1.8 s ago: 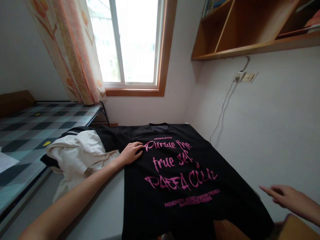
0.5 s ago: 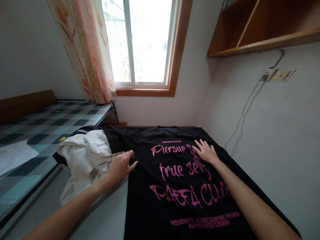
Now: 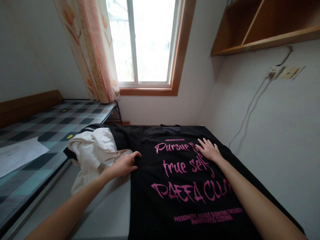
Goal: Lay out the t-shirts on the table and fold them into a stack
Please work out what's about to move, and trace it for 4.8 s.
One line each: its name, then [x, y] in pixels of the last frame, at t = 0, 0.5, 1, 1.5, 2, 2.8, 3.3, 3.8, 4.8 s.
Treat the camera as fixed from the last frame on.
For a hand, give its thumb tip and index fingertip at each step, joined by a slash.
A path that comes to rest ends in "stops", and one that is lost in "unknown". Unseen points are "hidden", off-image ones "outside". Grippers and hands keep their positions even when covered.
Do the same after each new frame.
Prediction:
white t-shirt: [94, 155] [94, 155] [94, 155] [94, 155] [94, 155] [94, 155] [94, 155] [99, 149] [106, 139]
left hand: [136, 167]/[141, 158] [133, 155]/[133, 153] [118, 140]/[115, 133] [125, 145]/[125, 138] [123, 149]/[128, 142] [128, 138]/[127, 135] [165, 155]/[172, 150] [139, 146]/[136, 133] [92, 107]/[96, 106]
right hand: [196, 145]/[199, 139] [195, 145]/[198, 140] [183, 136]/[186, 133] [187, 137]/[188, 134] [186, 140]/[187, 137] [179, 141]/[179, 139] [170, 137]/[170, 131] [166, 143]/[164, 142] [128, 142]/[126, 131]

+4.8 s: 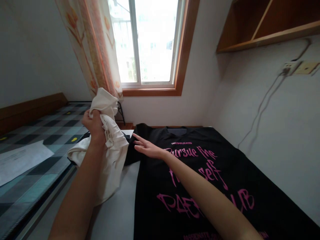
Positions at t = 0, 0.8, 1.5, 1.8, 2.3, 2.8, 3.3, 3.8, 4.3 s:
white t-shirt: [110, 143] [126, 159] [132, 157] [135, 157] [137, 161] [140, 156] [143, 159] [153, 161] [153, 164]
left hand: [96, 110]/[100, 109] [143, 155]/[147, 140] [152, 138]/[152, 131] [144, 147]/[148, 131] [162, 147]/[163, 142] [144, 147]/[148, 131] [152, 142]/[152, 144] [142, 153]/[146, 140] [149, 137]/[147, 141]
right hand: [134, 148]/[131, 135] [158, 143]/[157, 140] [178, 134]/[172, 140] [195, 132]/[186, 126] [163, 144]/[162, 142] [183, 135]/[182, 137] [165, 143]/[166, 136] [186, 137]/[184, 139] [169, 140]/[171, 136]

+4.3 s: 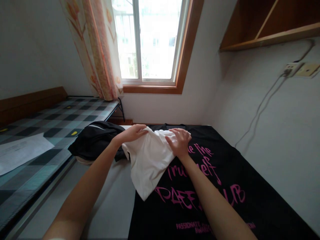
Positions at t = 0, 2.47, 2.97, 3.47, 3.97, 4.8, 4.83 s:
white t-shirt: [151, 156] [176, 140] [175, 149] [174, 151] [177, 144] [174, 150] [174, 149]
left hand: [148, 133]/[146, 136] [131, 119]/[136, 116] [155, 126]/[158, 123] [162, 148]/[166, 139] [133, 118]/[134, 119] [157, 142]/[162, 131] [156, 141]/[161, 130]
right hand: [167, 136]/[169, 132] [203, 125]/[196, 127] [161, 140]/[160, 136] [172, 132]/[175, 134] [222, 130]/[225, 132] [179, 134]/[176, 130] [179, 133]/[177, 129]

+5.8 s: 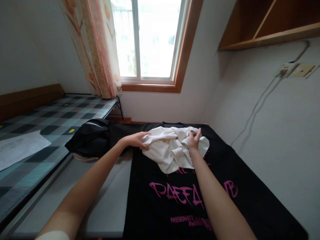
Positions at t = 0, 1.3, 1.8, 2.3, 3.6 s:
white t-shirt: [171, 147] [170, 148] [166, 144] [166, 145] [165, 139]
left hand: [148, 149]/[152, 135] [159, 142]/[158, 143] [142, 117]/[141, 117] [148, 142]/[153, 135] [147, 142]/[148, 138]
right hand: [190, 132]/[200, 127] [173, 136]/[178, 124] [183, 136]/[185, 130] [185, 132]/[186, 127] [173, 136]/[174, 139]

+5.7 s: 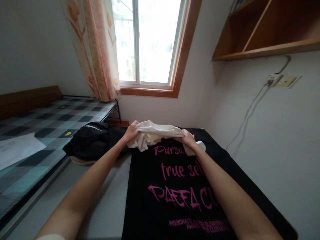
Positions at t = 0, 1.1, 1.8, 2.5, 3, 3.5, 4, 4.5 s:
white t-shirt: [159, 133] [233, 196] [186, 189] [191, 192] [183, 165] [175, 174] [173, 171] [167, 163]
left hand: [142, 130]/[141, 128] [160, 109]/[163, 109] [146, 143]/[143, 144] [144, 120]/[143, 123] [141, 108]/[139, 105] [143, 141]/[139, 137] [135, 147]/[130, 147] unknown

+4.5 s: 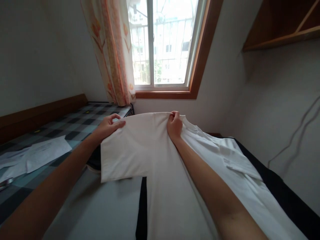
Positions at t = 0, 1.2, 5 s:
white t-shirt: [185, 180] [188, 182] [205, 191]
right hand: [172, 117]/[170, 114] [211, 135]/[210, 136] unknown

